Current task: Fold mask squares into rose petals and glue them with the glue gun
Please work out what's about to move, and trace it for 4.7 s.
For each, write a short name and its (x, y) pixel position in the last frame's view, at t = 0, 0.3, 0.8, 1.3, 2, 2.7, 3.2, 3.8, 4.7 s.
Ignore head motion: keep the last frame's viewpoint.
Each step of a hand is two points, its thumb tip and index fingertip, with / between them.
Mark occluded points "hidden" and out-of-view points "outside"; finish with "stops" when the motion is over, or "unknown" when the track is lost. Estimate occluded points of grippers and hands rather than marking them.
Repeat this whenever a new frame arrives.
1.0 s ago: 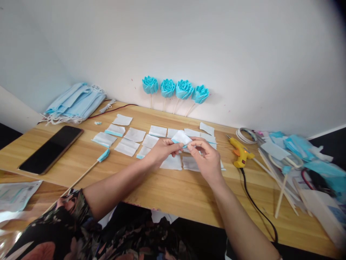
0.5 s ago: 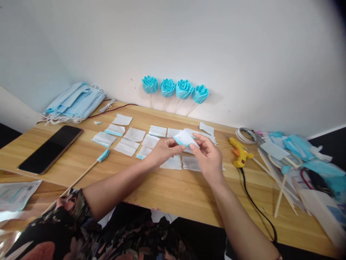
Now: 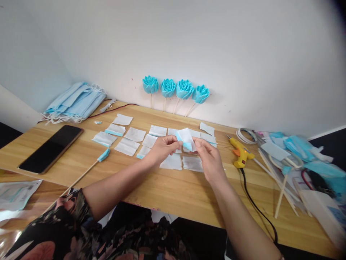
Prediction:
left hand: (184, 142)/(178, 148) (184, 142)/(179, 147) (186, 141)/(183, 150) (187, 144)/(183, 152) (184, 139)/(181, 150) (184, 139)/(181, 149) (186, 143)/(180, 151) (183, 139)/(179, 147) (187, 146)/(183, 154)
right hand: (194, 141)/(188, 138) (188, 145)/(189, 148) (192, 143)/(190, 147) (189, 144)/(190, 136) (189, 145)/(190, 145) (190, 146)/(190, 148) (191, 145)/(191, 143) (186, 148)/(186, 137) (189, 145)/(188, 141)

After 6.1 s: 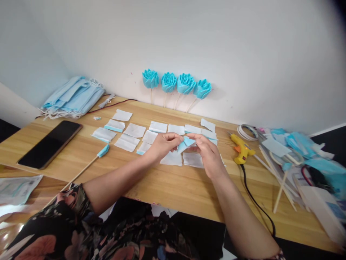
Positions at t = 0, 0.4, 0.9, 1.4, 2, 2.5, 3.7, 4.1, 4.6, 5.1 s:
blue and white mask square petal: (185, 144) (186, 144) (189, 141) (189, 140) (190, 149) (188, 140) (188, 141) (189, 140) (187, 136) (186, 135)
left hand: (185, 138)/(181, 145) (185, 138)/(183, 145) (185, 139)/(182, 145) (185, 139)/(183, 148) (191, 147)/(183, 154) (187, 141)/(180, 148) (187, 142)/(181, 148) (188, 141)/(181, 147) (186, 138)/(179, 145) (186, 137)/(178, 143)
right hand: (195, 139)/(187, 137) (187, 143)/(188, 148) (188, 142)/(189, 148) (192, 140)/(194, 148) (193, 139)/(194, 145) (190, 140)/(190, 148) (190, 141)/(191, 148) (197, 136)/(192, 137) (233, 135)/(227, 136) (237, 152)/(245, 149)

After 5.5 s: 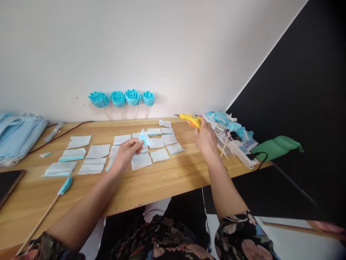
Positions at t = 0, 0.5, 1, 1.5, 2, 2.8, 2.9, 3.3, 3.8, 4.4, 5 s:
blue and white mask square petal: (145, 139) (147, 139) (155, 150) stops
yellow hot glue gun: (192, 121) (177, 119) (168, 123) (145, 126) (147, 126) (149, 126) (149, 126) (149, 126) (148, 125) (148, 124) (144, 125)
wooden stick with small blue tip: (225, 143) (225, 143) (225, 143) (225, 143) (225, 143) (218, 145) (211, 143) (206, 138) stops
flat pale mask piece: (209, 124) (209, 124) (209, 124) (209, 124) (209, 124) (209, 124) (209, 124) (209, 124) (210, 124) (210, 122) (201, 130)
left hand: (144, 141)/(141, 148) (146, 143)/(143, 150) (153, 152)/(152, 155) (154, 151)/(152, 156) (154, 152)/(152, 158) (155, 152)/(153, 158) (154, 152)/(153, 158) (155, 151)/(152, 158) (153, 152)/(152, 157) (153, 151)/(152, 157) (152, 149)/(149, 156)
right hand: (197, 128)/(200, 118) (179, 130)/(177, 125) (162, 134)/(163, 130) (150, 136)/(148, 135) (224, 151)/(228, 148) (218, 151)/(215, 147) (215, 151)/(212, 147) (209, 138)/(208, 138) (212, 120)/(213, 121) (212, 116)/(211, 118) (181, 136)/(175, 133)

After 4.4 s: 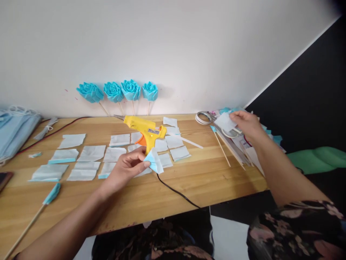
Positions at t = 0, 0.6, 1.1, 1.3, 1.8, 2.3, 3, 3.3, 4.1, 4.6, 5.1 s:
blue and white mask square petal: (154, 160) (153, 161) (153, 164) (154, 164) (139, 140) (143, 144) (145, 145) (145, 146) (143, 146) (135, 137) (137, 139)
yellow hot glue gun: (145, 128) (140, 129) (146, 130) (150, 128) (178, 135) (171, 140) (170, 141) (170, 141) (168, 143) (172, 139) (171, 141)
flat pale mask piece: (225, 122) (214, 134) (201, 147) stops
left hand: (151, 162)/(150, 169) (149, 161)/(146, 169) (151, 165)/(146, 171) (151, 164)/(147, 169) (138, 143)/(136, 152) (141, 145)/(138, 154) (142, 147)/(139, 156) (142, 147)/(139, 156) (140, 145)/(137, 154) (132, 140)/(130, 151) (135, 142)/(133, 153)
right hand: (229, 115)/(227, 117) (188, 140)/(180, 135) (154, 146)/(140, 142) (154, 132)/(144, 134) (182, 134)/(169, 141) (175, 139)/(161, 138) (171, 142)/(166, 154) (171, 142)/(170, 158) (168, 147)/(169, 161) (174, 141)/(164, 149) (172, 143)/(166, 155)

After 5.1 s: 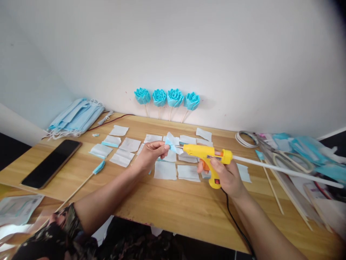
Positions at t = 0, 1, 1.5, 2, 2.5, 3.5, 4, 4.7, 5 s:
blue and white mask square petal: (172, 143) (171, 142) (170, 140) (177, 153) (179, 156) (178, 155) (175, 158) (172, 159) (171, 159)
yellow hot glue gun: (208, 155) (205, 157) (212, 155) (215, 155) (211, 157) (209, 157) (207, 158) (205, 159) (204, 160)
left hand: (170, 146)/(165, 155) (170, 144)/(165, 155) (168, 141)/(163, 153) (174, 151)/(169, 161) (176, 154)/(169, 164) (176, 153)/(169, 164) (172, 151)/(172, 154) (172, 149)/(172, 149) (172, 149)/(171, 150)
right hand: (209, 157)/(198, 168) (205, 160)/(203, 176) (213, 158)/(200, 163) (218, 157)/(201, 159) (212, 160)/(204, 175) (209, 161)/(206, 177) (206, 163)/(206, 177) (204, 165)/(204, 179) (203, 165)/(203, 178)

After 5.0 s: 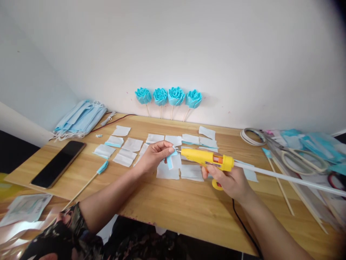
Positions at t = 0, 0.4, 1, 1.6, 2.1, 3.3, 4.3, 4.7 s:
blue and white mask square petal: (174, 159) (170, 152) (184, 165) (189, 166) (194, 159) (185, 151) (190, 168) (189, 165)
yellow hot glue gun: (207, 159) (214, 156) (203, 147) (204, 147) (215, 146) (220, 144) (210, 149) (204, 150)
left hand: (174, 148)/(173, 149) (171, 143)/(170, 149) (185, 161)/(182, 148) (186, 161)/(181, 170) (182, 154)/(186, 157) (178, 148)/(178, 161) (187, 168)/(183, 172) (187, 164)/(182, 169)
right hand: (206, 164)/(207, 178) (216, 159)/(208, 171) (189, 162)/(191, 152) (194, 158)/(194, 153) (201, 154)/(199, 151) (200, 154)/(206, 146) (198, 155)/(199, 153) (192, 160)/(193, 153)

